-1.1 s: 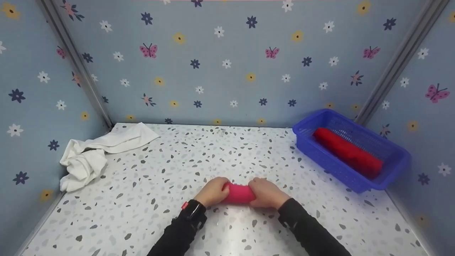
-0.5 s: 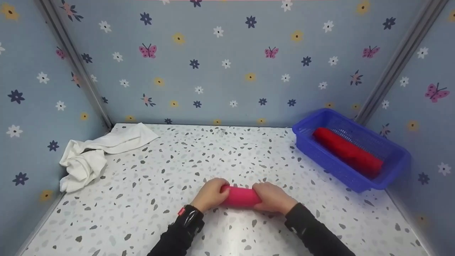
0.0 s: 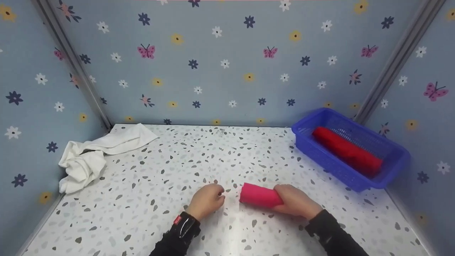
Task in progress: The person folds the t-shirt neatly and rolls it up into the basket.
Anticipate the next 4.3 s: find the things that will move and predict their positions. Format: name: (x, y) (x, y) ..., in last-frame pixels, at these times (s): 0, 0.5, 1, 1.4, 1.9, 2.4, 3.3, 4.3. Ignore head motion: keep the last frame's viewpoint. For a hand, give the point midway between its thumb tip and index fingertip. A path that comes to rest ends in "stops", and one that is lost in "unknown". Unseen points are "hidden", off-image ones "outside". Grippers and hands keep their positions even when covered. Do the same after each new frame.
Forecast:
rolled pink t-shirt: (270, 198) (288, 192) (319, 171) (338, 152) (340, 145) (343, 146) (342, 148) (338, 153)
left hand: (218, 191) (205, 196) (198, 199) (202, 196) (216, 193) (221, 189) (222, 186) (213, 177)
right hand: (268, 199) (285, 194) (311, 172) (330, 154) (336, 147) (337, 147) (335, 150) (322, 144)

